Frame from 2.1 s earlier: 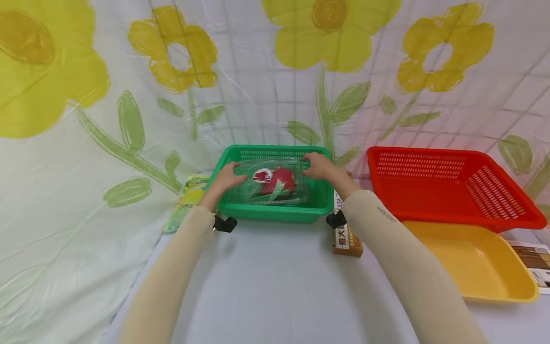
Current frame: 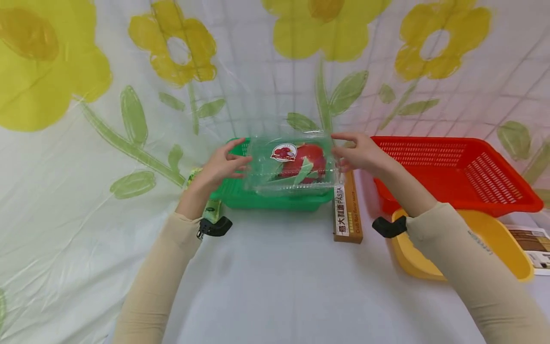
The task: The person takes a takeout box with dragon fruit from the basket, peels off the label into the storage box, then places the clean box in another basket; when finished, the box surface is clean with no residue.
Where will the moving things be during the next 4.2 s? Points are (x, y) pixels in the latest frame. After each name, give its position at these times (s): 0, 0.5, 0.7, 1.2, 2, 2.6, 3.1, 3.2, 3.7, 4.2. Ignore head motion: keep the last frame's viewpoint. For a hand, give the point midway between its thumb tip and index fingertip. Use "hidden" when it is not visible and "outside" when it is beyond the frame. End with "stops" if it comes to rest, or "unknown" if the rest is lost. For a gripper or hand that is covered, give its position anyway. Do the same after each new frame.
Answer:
clear plastic takeout box with dragon fruit: (291, 163) (311, 187) (323, 201) (332, 241) (336, 272) (343, 269) stops
round red and white label sticker: (284, 153) (303, 177) (312, 192) (323, 232) (327, 263) (333, 259) stops
left hand: (245, 148) (260, 171) (268, 184) (279, 221) (285, 252) (293, 249) (292, 241) (296, 238) (307, 253) (307, 256)
right hand: (327, 143) (353, 167) (365, 183) (378, 226) (377, 256) (384, 255) (382, 255) (382, 255) (381, 254) (383, 249)

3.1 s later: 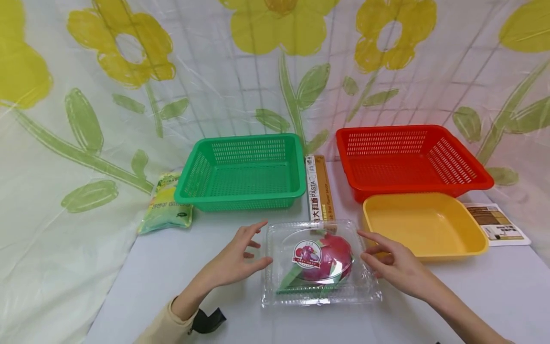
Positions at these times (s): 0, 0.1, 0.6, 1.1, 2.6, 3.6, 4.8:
round red and white label sticker: (307, 254) (307, 254) (307, 254) (307, 254) (305, 258) (327, 225) (383, 222)
left hand: (267, 240) (270, 237) (282, 251) stops
right hand: (354, 245) (354, 245) (354, 245) (355, 239) (305, 248) (336, 222) (390, 215)

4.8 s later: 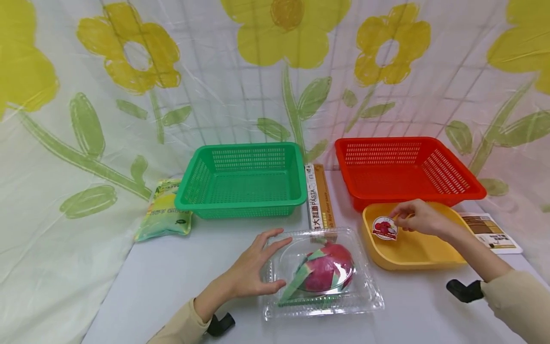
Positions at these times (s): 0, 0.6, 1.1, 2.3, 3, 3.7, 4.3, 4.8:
left hand: (285, 261) (285, 261) (284, 261) (284, 261) (283, 261) (283, 261) (277, 260) (274, 262)
right hand: (389, 222) (396, 225) (397, 220) (369, 244) (356, 256) stops

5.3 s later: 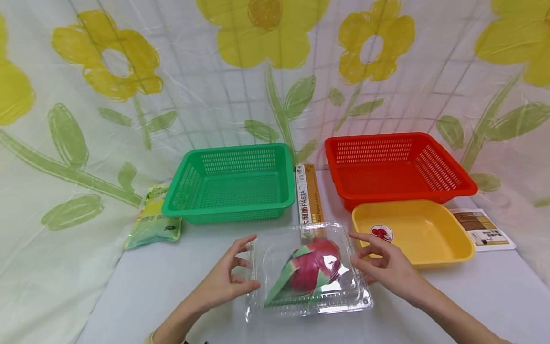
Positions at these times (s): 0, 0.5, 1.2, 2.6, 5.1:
clear plastic takeout box with dragon fruit: (306, 269) (311, 254) (335, 219) (377, 158) (388, 171)
left hand: (255, 258) (258, 244) (278, 208) (331, 139) (364, 154)
right hand: (348, 247) (355, 233) (381, 206) (410, 142) unknown

